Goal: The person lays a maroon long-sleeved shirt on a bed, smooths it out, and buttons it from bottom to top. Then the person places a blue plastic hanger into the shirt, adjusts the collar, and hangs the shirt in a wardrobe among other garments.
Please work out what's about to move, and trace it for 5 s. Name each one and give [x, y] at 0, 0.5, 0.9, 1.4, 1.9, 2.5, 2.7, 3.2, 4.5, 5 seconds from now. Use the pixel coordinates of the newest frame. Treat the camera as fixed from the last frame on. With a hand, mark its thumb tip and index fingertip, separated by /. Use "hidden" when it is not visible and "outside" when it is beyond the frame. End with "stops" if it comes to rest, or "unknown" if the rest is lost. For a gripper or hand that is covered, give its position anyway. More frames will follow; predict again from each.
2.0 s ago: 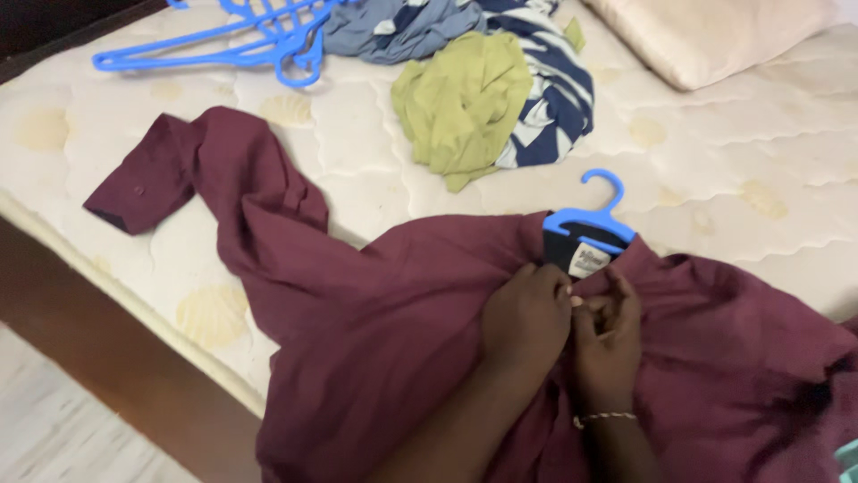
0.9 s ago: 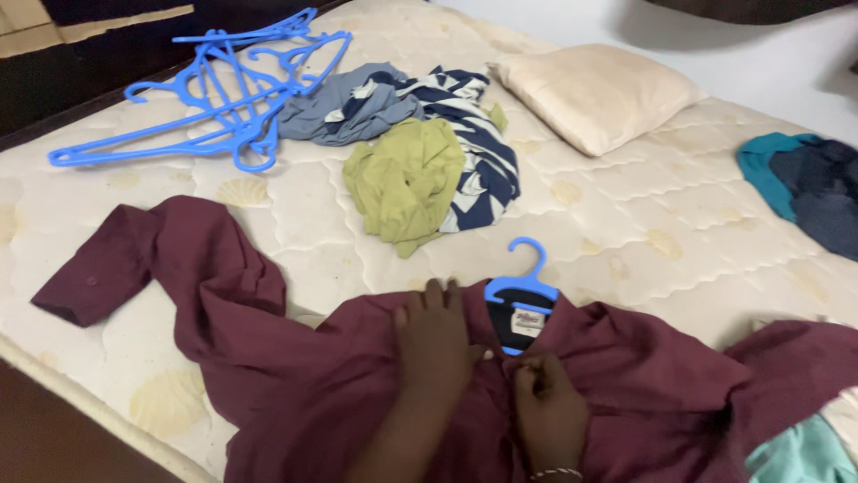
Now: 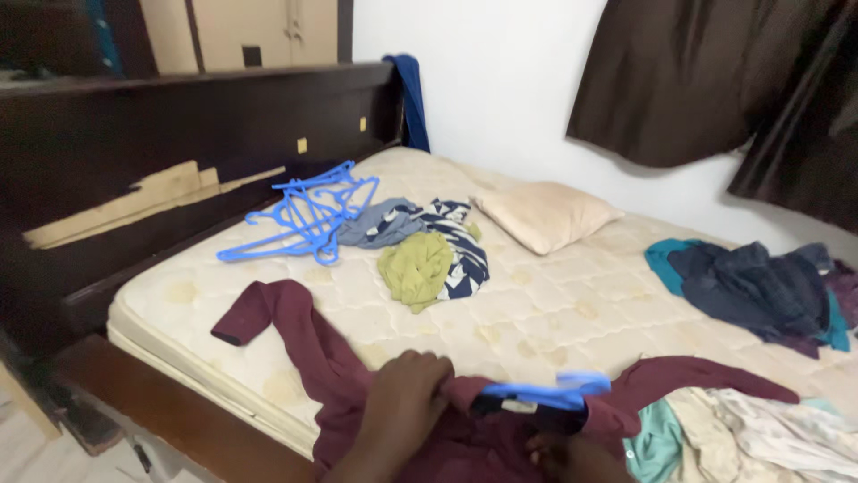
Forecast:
maroon long-sleeved shirt: [476, 445] [509, 392] [522, 348] [541, 366] [559, 411] [574, 439] [572, 424] [571, 433] [366, 386] [290, 315]
blue plastic hanger: [550, 394] [614, 185] [587, 97] [647, 102] [600, 176] [663, 142] [677, 129] [702, 106] [456, 76] [303, 0]
left hand: [443, 392]/[445, 380] [445, 212]/[453, 188] [453, 151]/[424, 114] [489, 169]/[458, 145] [513, 248]/[493, 219] [410, 246]/[388, 225] [381, 227]/[373, 203] [375, 197]/[359, 186] [246, 84]/[213, 70] [110, 14]/outside
right hand: [543, 463]/[534, 451] [720, 330]/[791, 279] [857, 286]/[837, 293] [799, 216]/[795, 216] [750, 263]/[754, 271] [844, 243]/[832, 245] [856, 237]/[843, 249] [856, 221]/[841, 222] [543, 199]/[558, 220] [384, 136]/[365, 157]

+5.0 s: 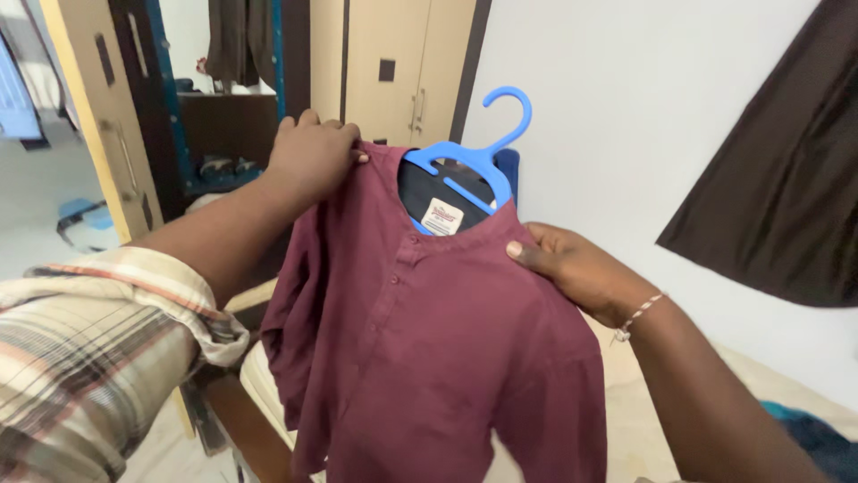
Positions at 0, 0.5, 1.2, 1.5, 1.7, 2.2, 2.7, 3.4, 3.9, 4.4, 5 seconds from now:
maroon long-sleeved shirt: [429, 342] [370, 257] [274, 221] [197, 178] [132, 163] [11, 231] outside outside outside outside outside
blue plastic hanger: [469, 157] [391, 67] outside outside outside outside outside outside outside outside outside
left hand: [365, 157]/[349, 146] [355, 72]/[340, 82] [283, 20]/[275, 47] outside outside outside outside outside outside outside outside
right hand: [510, 244]/[493, 251] [429, 117]/[422, 138] [268, 41]/[258, 59] [178, 7]/[174, 8] [142, 14]/outside outside outside outside outside outside outside

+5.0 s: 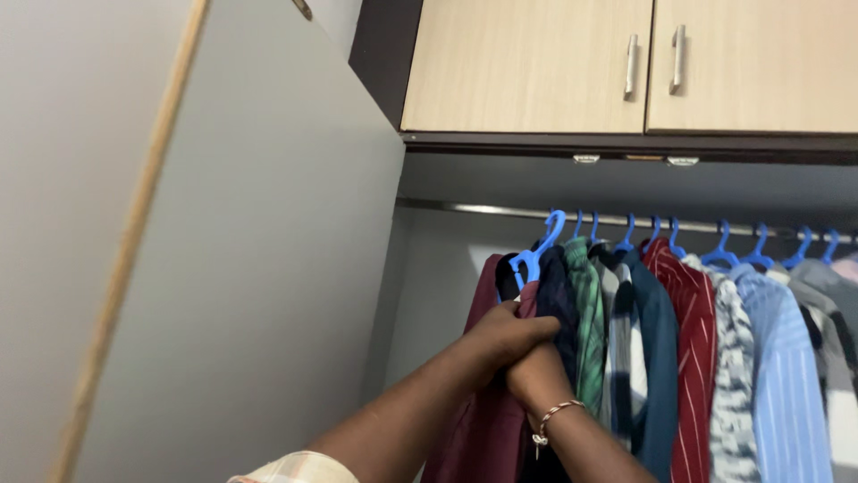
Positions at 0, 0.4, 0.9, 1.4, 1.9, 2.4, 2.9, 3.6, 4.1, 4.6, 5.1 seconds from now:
maroon long-sleeved shirt: [485, 423] [479, 392] [495, 377] [512, 413] [527, 435] [517, 447] [502, 446] [464, 431] [429, 426] [444, 408] [442, 431]
blue plastic hanger: [528, 259] [510, 236] [528, 252] [516, 278] [517, 292] [506, 301] [490, 297] [440, 264] [436, 249] [455, 201] [455, 201]
left hand: [554, 326]/[534, 321] [537, 303]/[522, 297] [500, 296]/[482, 281] [486, 305]/[483, 256] [478, 318]/[483, 263] [497, 326]/[487, 269] [481, 302]/[485, 274] [458, 302]/[451, 292] [445, 296]/[430, 276] [459, 336]/[453, 326] [446, 336]/[443, 329]
right hand: [508, 341]/[505, 333] [493, 315]/[524, 267] [526, 302]/[533, 266] [524, 325]/[526, 292] [523, 326]/[525, 310] [508, 343]/[508, 324] [485, 361]/[485, 331] [438, 379]/[445, 308] [423, 366]/[436, 316] [456, 351]/[466, 362] [491, 373]/[501, 378]

